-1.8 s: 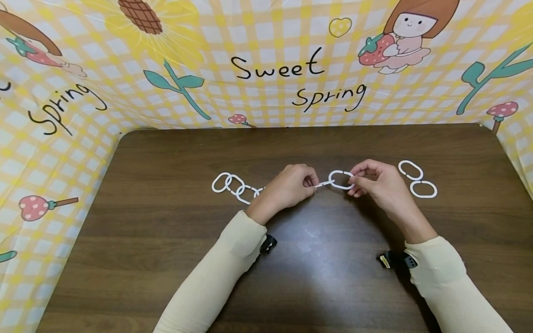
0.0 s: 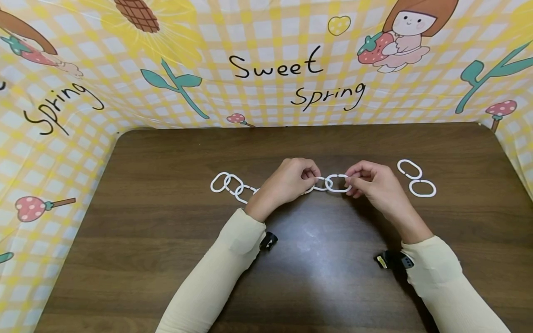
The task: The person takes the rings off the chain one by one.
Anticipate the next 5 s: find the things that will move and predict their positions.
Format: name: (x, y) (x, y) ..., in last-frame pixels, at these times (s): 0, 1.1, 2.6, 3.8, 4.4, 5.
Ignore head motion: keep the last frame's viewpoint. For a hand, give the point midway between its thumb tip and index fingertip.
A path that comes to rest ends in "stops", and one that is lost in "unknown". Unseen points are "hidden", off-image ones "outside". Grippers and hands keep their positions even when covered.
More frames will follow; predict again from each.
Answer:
white plastic ring: (338, 183) (337, 185) (332, 189) (332, 192) (332, 193) (349, 186)
right hand: (336, 179) (337, 179) (328, 183) (327, 185) (328, 186) (346, 180)

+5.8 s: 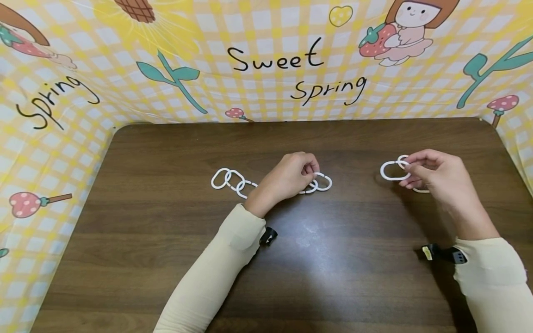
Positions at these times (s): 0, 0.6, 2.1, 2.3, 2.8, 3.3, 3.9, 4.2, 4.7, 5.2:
white plastic ring: (395, 170) (433, 167) stops
right hand: (392, 165) (431, 161) (432, 164) (433, 164) (426, 163) (385, 159) (347, 169) (335, 172) (325, 175) (321, 175)

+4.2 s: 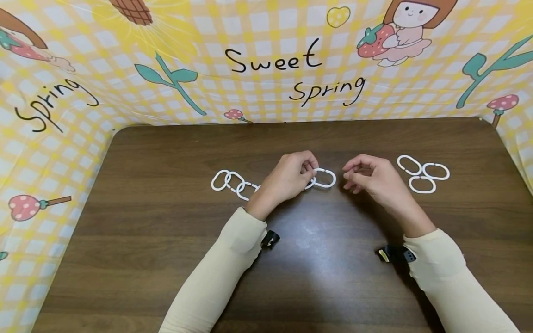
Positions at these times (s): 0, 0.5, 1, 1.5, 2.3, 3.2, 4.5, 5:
left hand: (306, 170) (306, 170) (305, 171) (305, 172) (297, 183) (291, 189) (294, 181) (294, 180)
right hand: (334, 173) (324, 176) stops

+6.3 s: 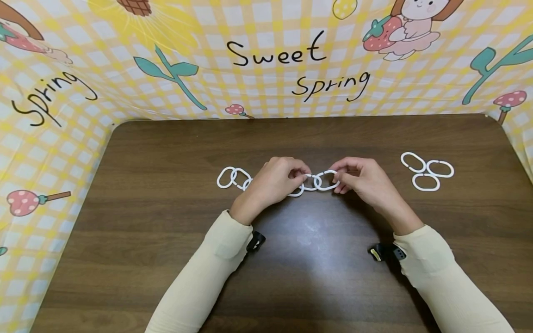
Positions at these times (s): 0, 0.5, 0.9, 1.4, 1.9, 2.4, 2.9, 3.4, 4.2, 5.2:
white plastic ring: (326, 180) (327, 181) (324, 182) (322, 182) (322, 184) (322, 186) (323, 187) (323, 187) (321, 189) (345, 180)
right hand: (323, 174) (323, 174) (321, 175) (318, 175) (316, 176) (316, 178) (316, 179) (317, 180) (317, 182) (343, 173)

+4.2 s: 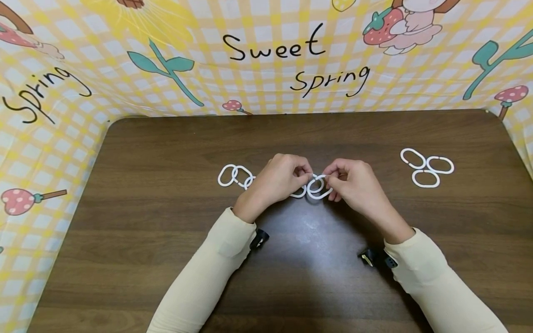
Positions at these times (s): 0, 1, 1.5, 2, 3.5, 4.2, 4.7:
white plastic ring: (320, 187) (345, 178) (373, 171) (409, 161) (433, 147) stops
right hand: (315, 179) (342, 171) (372, 164) (406, 154) (429, 140) stops

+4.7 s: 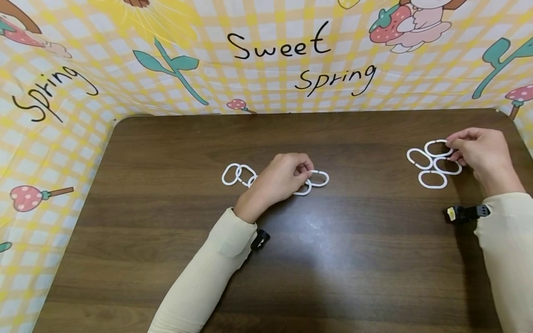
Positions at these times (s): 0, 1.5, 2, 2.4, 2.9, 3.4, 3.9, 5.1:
right hand: (433, 141) (384, 150) (349, 164) (334, 170) (322, 173) stops

